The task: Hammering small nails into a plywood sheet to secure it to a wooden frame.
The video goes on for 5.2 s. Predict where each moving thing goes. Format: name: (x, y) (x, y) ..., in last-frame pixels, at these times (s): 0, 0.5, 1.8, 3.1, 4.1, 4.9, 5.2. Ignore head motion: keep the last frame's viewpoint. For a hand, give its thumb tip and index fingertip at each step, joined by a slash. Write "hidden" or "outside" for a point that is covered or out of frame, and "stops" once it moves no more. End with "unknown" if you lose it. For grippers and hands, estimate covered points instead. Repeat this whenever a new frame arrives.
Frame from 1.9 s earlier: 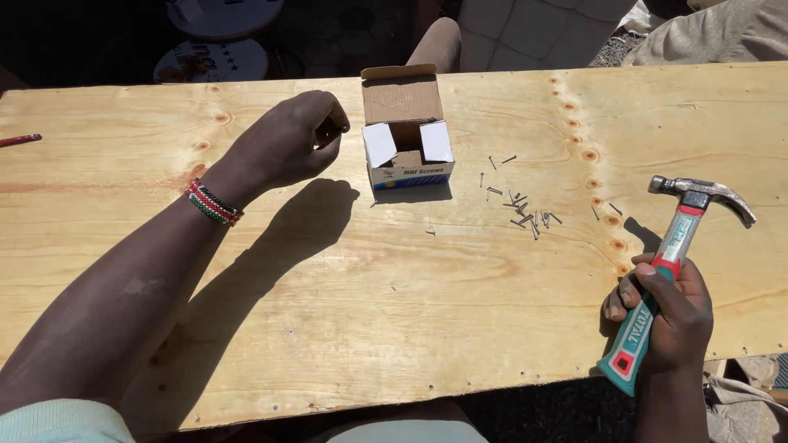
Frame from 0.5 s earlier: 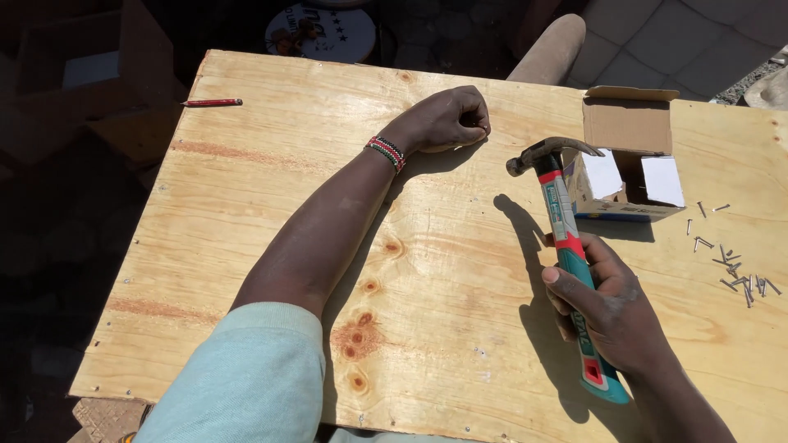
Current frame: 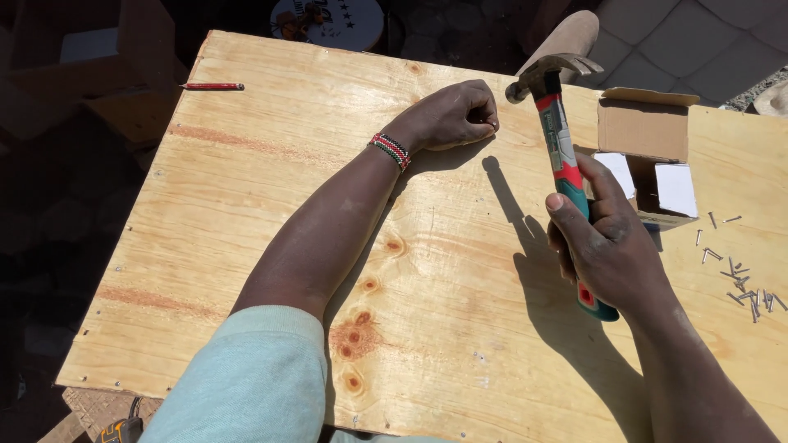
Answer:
claw hammer with teal and red handle: (568, 178) (548, 172) (588, 157) (522, 78) (584, 117) (544, 270) (603, 191)
small steel nail: (495, 133) (494, 128) (490, 132) (490, 132) hidden (484, 115) (487, 124)
left hand: (491, 127)/(489, 129) (493, 126)/(485, 124) (451, 89)/(465, 55) (459, 114)/(495, 85) (494, 128)/(512, 108) (472, 120)/(493, 94) (477, 124)/(496, 103)
right hand: (550, 193)/(554, 160) (542, 191)/(549, 138) (562, 185)/(594, 127) (507, 8)/(522, 14) (547, 210)/(544, 211) (570, 302)/(545, 317) (577, 245)/(665, 154)

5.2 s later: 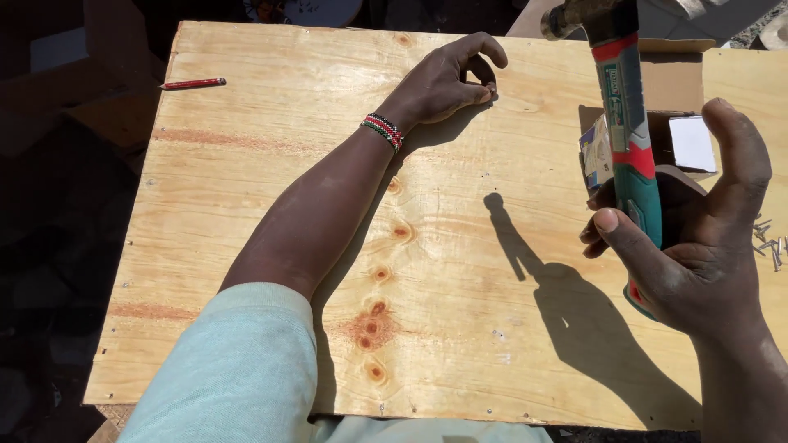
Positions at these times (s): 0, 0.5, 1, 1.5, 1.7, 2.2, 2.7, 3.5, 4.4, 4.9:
claw hammer with teal and red handle: (632, 158) (558, 135) (570, 133) (611, 108) (541, 152) (585, 111) (539, 147) (734, 362) outside (698, 217)
small steel nail: hidden hidden hidden hidden hidden hidden hidden hidden outside (489, 57)
left hand: (482, 95)/(501, 70) (480, 96)/(494, 67) (482, 99)/(494, 66) (461, 87)/(491, 50) (463, 87)/(491, 47) (455, 86)/(488, 43) (459, 71)/(489, 36) (752, 155)/(762, 151) (781, 90)/outside (484, 53)/(486, 56)
right hand: (604, 216)/(703, 112) (563, 166)/(572, 98) (562, 173)/(572, 104) (578, 169)/(613, 89) (541, 197)/(542, 128) (549, 170)/(572, 96) (541, 187)/(542, 120) (689, 389)/(713, 344) outside (659, 257)/(675, 214)

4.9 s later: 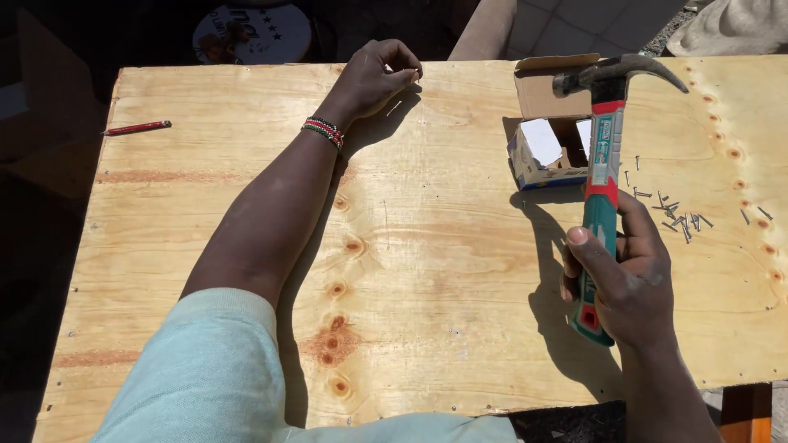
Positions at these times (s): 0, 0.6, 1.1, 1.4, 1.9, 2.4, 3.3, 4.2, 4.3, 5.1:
claw hammer with teal and red handle: (601, 193) (465, 94) (464, 85) (464, 87) (459, 105) (459, 99) (482, 91) (453, 95) (459, 91) (764, 272)
left hand: (414, 71)/(416, 73) (417, 75)/(414, 77) (418, 77)/(415, 79) (418, 78)/(413, 80) (417, 80)/(413, 81) (386, 71)/(407, 54) (378, 71)/(398, 41) (379, 69)/(399, 41) (377, 71)/(399, 41) (638, 143)/(632, 136)
right hand: (574, 232)/(585, 194) (455, 124)/(462, 67) (457, 119)/(464, 61) (456, 120)/(467, 62) (455, 129)/(470, 74) (454, 125)/(465, 73) (458, 128)/(482, 69) (451, 131)/(455, 74) (450, 132)/(457, 68) (718, 284)/(751, 259)

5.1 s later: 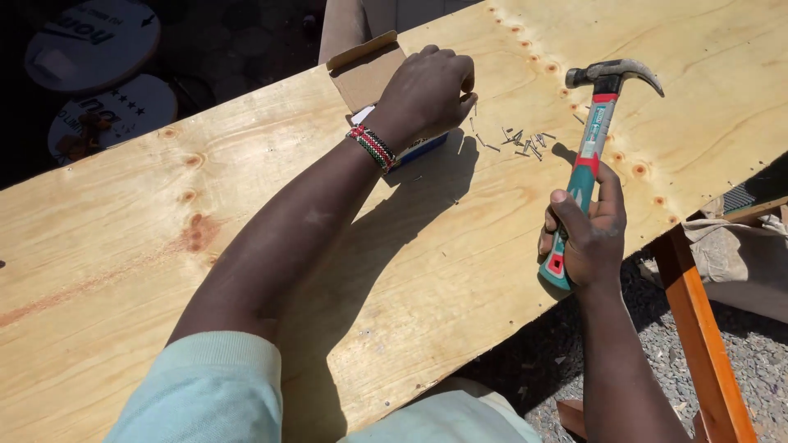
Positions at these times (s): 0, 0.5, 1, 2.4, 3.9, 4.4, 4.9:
claw hammer with teal and red handle: (586, 166) (587, 166) (583, 165) (270, 107) (259, 114) (252, 103) (233, 61)
left hand: (461, 95)/(454, 91) (483, 101)/(479, 97) (481, 93)/(492, 82) (230, 96)/(240, 99) (202, 114)/(218, 87) (208, 104)/(214, 83) (200, 104)/(214, 79)
right hand: (557, 192)/(577, 159) (564, 189)/(576, 164) (558, 192)/(575, 164) (269, 139)/(271, 114) (265, 139)/(271, 130) (260, 124)/(274, 120) (240, 110)/(257, 103)

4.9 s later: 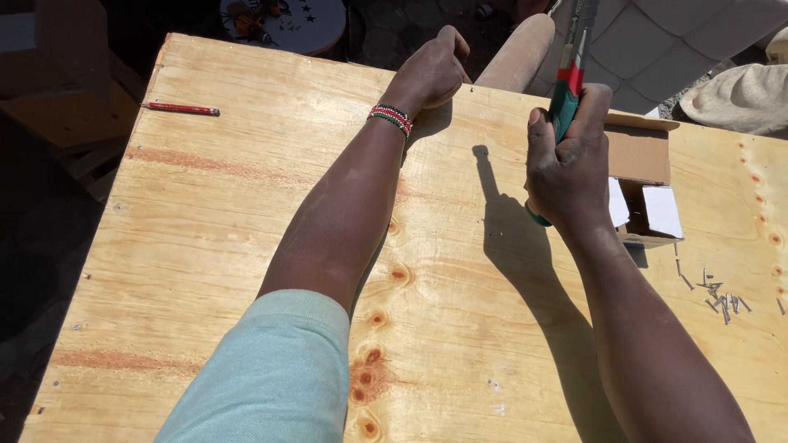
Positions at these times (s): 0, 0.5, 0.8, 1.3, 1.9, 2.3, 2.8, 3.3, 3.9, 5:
claw hammer with teal and red handle: (569, 79) (519, 128) (518, 138) (718, 336) outside outside outside outside outside outside
left hand: (443, 74)/(466, 60) (444, 72)/(466, 56) (444, 75)/(465, 57) (505, 81)/(506, 64) (695, 301)/(698, 297) (690, 277)/(683, 276) (687, 273)/(686, 263) (713, 288)/(722, 285) (673, 266)/(670, 258) (624, 419)/(628, 417)
right hand: (532, 122)/(552, 124) (508, 158)/(518, 166) (507, 169)/(521, 176) (688, 359)/(679, 337) outside outside outside outside outside outside/(783, 411)

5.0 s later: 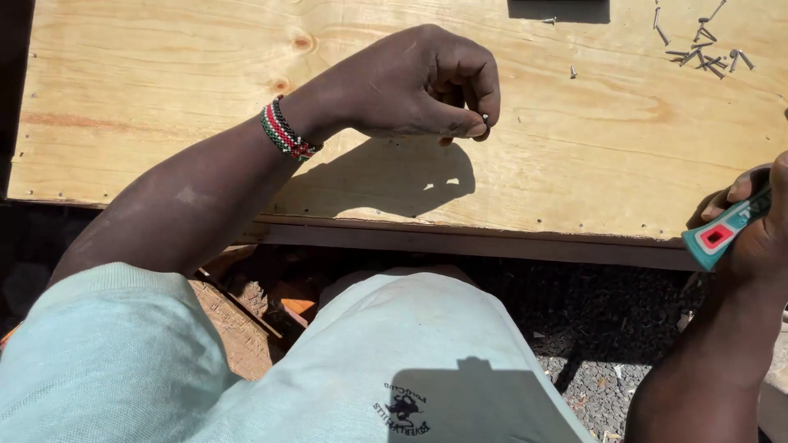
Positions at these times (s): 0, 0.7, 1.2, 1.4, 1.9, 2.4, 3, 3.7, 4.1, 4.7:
claw hammer with teal and red handle: (751, 209) (623, 324) (602, 310) (591, 308) (765, 374) (554, 306) (536, 304) (662, 355) (694, 367) (680, 355)
small steel nail: (485, 119) (460, 207) (461, 207) (461, 209) (454, 213) hidden hidden hidden hidden hidden
small steel nail: hidden hidden hidden hidden hidden hidden hidden hidden (670, 95) (536, 213)
left hand: (484, 122)/(485, 117) (458, 209)/(454, 210) (457, 207)/(450, 206) (456, 208)/(448, 203) (441, 197)/(454, 196) (456, 173)/(468, 178) (451, 156)/(486, 148) (658, 27)/(660, 28) (652, 87)/(678, 86) (539, 215)/(528, 219)
right hand: (784, 164)/(755, 178) (607, 375)/(640, 284) (585, 361)/(604, 271) (591, 358)/(599, 276) (681, 396)/(688, 368) (556, 358)/(559, 279) (542, 357)/(539, 275) (638, 386)/(682, 325) (666, 405)/(724, 343) (660, 398)/(703, 321)

